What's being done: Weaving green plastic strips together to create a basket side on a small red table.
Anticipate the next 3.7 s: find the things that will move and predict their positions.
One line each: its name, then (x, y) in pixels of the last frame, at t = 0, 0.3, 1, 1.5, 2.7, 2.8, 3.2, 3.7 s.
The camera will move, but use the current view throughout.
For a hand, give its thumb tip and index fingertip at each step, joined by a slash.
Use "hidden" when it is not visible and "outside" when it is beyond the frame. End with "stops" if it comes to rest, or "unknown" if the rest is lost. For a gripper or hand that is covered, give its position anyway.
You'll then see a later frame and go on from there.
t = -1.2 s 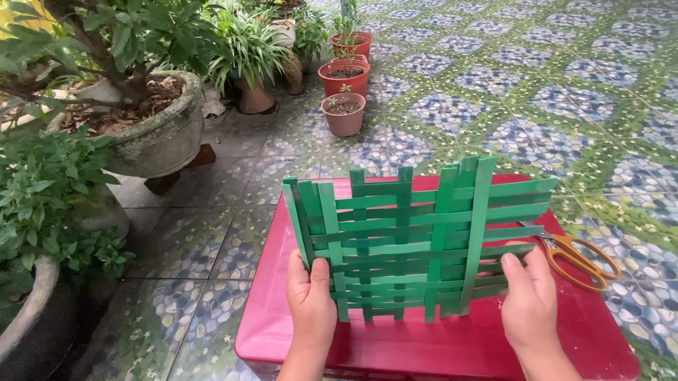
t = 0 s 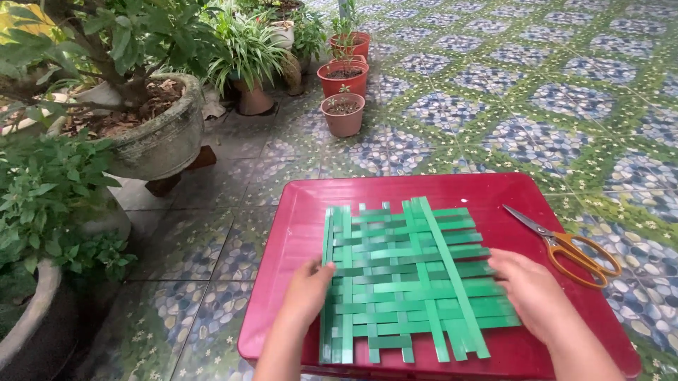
left hand: (334, 263)/(320, 255) (347, 258)/(324, 225) (380, 286)/(358, 252) stops
right hand: (492, 261)/(489, 252) (467, 263)/(475, 234) (415, 295)/(428, 256) stops

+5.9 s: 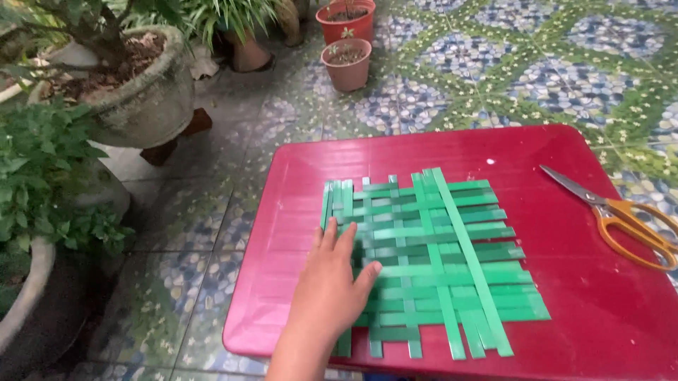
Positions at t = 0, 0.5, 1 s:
left hand: (375, 261)/(350, 221) (341, 258)/(319, 225) (329, 265)/(303, 227)

